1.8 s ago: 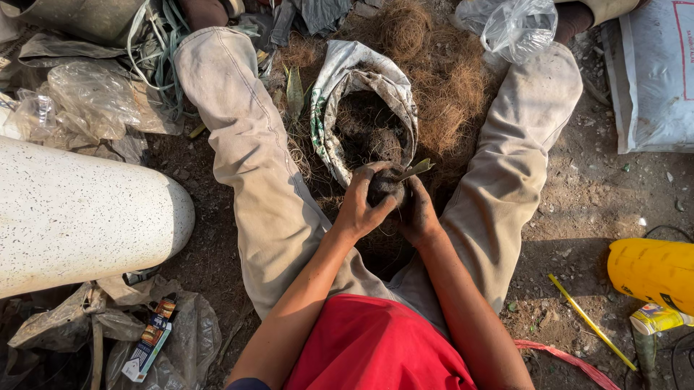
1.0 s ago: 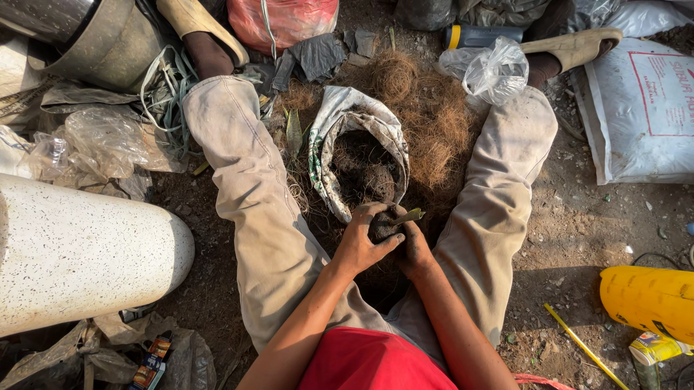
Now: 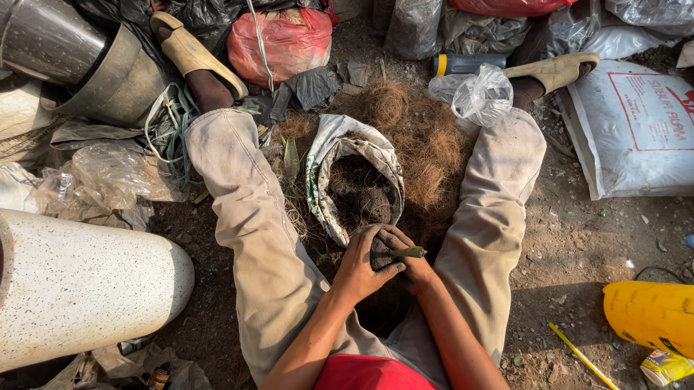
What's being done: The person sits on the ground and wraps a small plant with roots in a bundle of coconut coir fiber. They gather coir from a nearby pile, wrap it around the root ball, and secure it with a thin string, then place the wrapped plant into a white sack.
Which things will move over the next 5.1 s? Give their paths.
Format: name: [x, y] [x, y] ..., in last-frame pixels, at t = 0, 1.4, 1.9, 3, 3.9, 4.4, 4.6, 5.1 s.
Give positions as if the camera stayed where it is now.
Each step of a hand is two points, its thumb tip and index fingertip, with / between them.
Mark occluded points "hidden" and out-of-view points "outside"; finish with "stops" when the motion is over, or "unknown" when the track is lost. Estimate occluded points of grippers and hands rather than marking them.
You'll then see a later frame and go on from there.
small plant with soil root ball: [383, 253] [380, 243] [365, 236] [349, 240] stops
left hand: [402, 268]/[381, 222] [394, 256]/[373, 213] [371, 231]/[363, 209] [330, 231]/[335, 226] [336, 218]/[341, 217] stops
right hand: [391, 235]/[380, 226] [401, 219]/[375, 222] [396, 218]/[372, 216] [328, 189]/[334, 174] [394, 194]/[375, 200] [401, 193]/[387, 215] [396, 193]/[391, 213] [389, 196]/[378, 194]

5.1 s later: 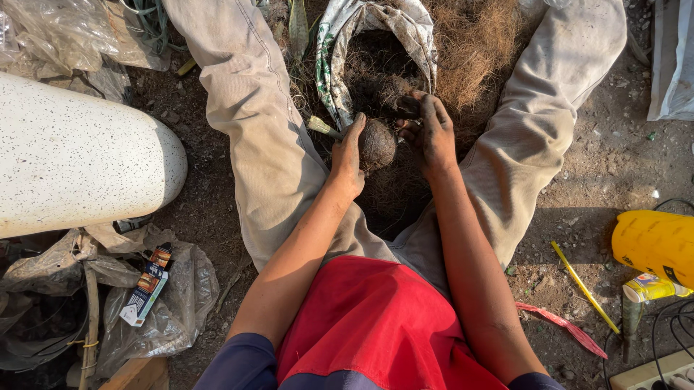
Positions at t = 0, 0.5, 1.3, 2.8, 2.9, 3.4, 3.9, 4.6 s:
small plant with soil root ball: [373, 144] [373, 145] [372, 143] [385, 148] [384, 148] [384, 149] [388, 157] [388, 155]
left hand: [358, 118]/[364, 117] [360, 119]/[364, 118] [361, 118]/[365, 118] [380, 126]/[375, 103] [379, 125]/[375, 102] [377, 127]/[375, 103] [385, 133]/[391, 111] [389, 135]/[390, 114]
right hand: [429, 97]/[415, 94] [428, 102]/[413, 93] [424, 97]/[413, 95] [407, 104]/[409, 93] [404, 109]/[407, 92] [396, 120]/[394, 110] [401, 118]/[404, 103] [405, 107]/[419, 105]

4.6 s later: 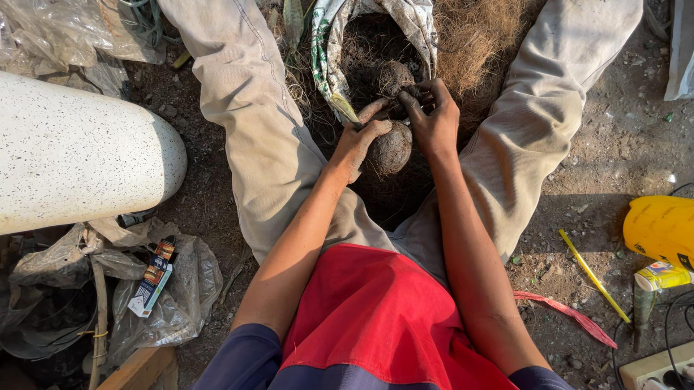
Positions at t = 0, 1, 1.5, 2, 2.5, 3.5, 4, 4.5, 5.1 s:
small plant with soil root ball: [387, 146] [387, 151] [389, 155] [390, 152] [383, 148] [388, 160] [385, 158] [382, 148] [385, 130]
left hand: [386, 126]/[389, 104] [385, 115]/[386, 104] [381, 120]/[382, 121] [384, 117]/[390, 115] [378, 115]/[376, 109] [392, 128]/[383, 119] [399, 131]/[386, 142] [370, 110]/[361, 117] [379, 121]/[378, 107]
right hand: [403, 96]/[417, 93] [395, 109]/[396, 105] [394, 106]/[393, 105] [405, 96]/[401, 101] [399, 106]/[399, 105] [398, 109]/[397, 106] [422, 86]/[408, 110] [435, 83]/[422, 104] [442, 73]/[437, 109]

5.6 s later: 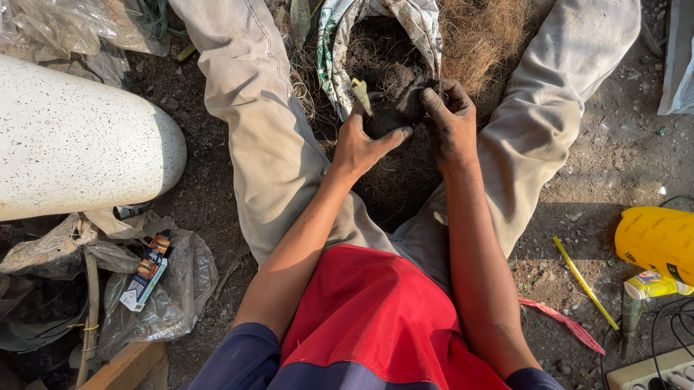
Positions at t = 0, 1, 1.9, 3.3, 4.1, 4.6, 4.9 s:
small plant with soil root ball: [385, 121] [393, 120] [372, 132] [373, 122] [378, 130] [383, 117] [377, 115]
left hand: [404, 134]/[383, 100] [413, 145]/[383, 86] [383, 130]/[385, 105] [346, 104]/[358, 98] [368, 113]/[373, 101] [372, 106]/[368, 90] [366, 105]/[363, 89]
right hand: [428, 93]/[430, 89] [427, 105]/[417, 99] [395, 125]/[392, 104] [394, 116]/[389, 101] [406, 118]/[391, 108] [403, 110]/[386, 100] [396, 116]/[389, 104]

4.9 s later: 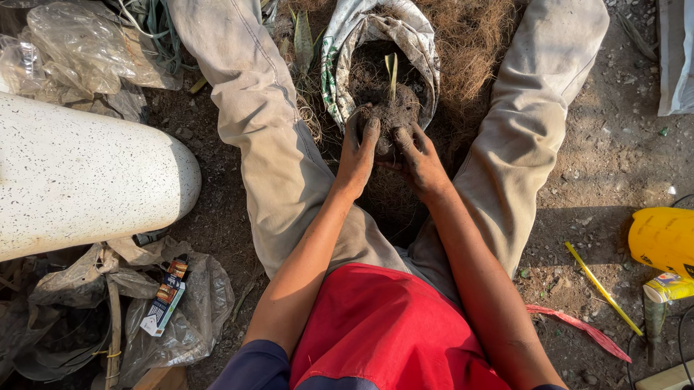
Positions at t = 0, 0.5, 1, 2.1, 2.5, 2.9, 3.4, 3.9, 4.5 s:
small plant with soil root ball: [384, 132] [388, 135] [385, 139] [387, 151] [395, 159] [382, 146] [390, 131] [385, 129] [373, 131]
left hand: [373, 124]/[368, 108] [367, 124]/[370, 108] [372, 125]/[376, 117] [357, 126]/[379, 116] [391, 130]/[400, 117] [352, 122]/[373, 119] [374, 127]/[371, 113] [378, 131]/[369, 113] [372, 127]/[361, 113]
right hand: [402, 132]/[394, 120] [401, 135]/[402, 116] [376, 155]/[393, 118] [416, 124]/[391, 127] [414, 129]/[391, 126] [417, 134]/[385, 128] [404, 134]/[399, 117] [409, 132]/[397, 118] [402, 133]/[394, 116]

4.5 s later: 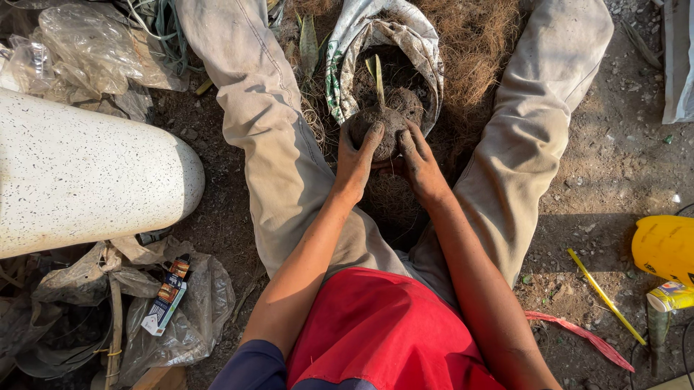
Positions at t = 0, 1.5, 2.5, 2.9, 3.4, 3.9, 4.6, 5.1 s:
small plant with soil root ball: [378, 132] [399, 143] [386, 142] [391, 145] [390, 138] [387, 136] [392, 144] [392, 147]
left hand: [378, 129]/[367, 114] [404, 150]/[387, 111] [383, 136]/[380, 120] [373, 127]/[382, 114] [382, 135]/[377, 116] [383, 142]/[370, 115] [369, 129]/[380, 116] [392, 138]/[388, 114]
right hand: [407, 135]/[400, 118] [427, 129]/[403, 127] [401, 145]/[407, 121] [418, 127]/[393, 122] [410, 139]/[388, 138] [409, 144]/[392, 133] [402, 152]/[397, 122] [415, 128]/[397, 123]

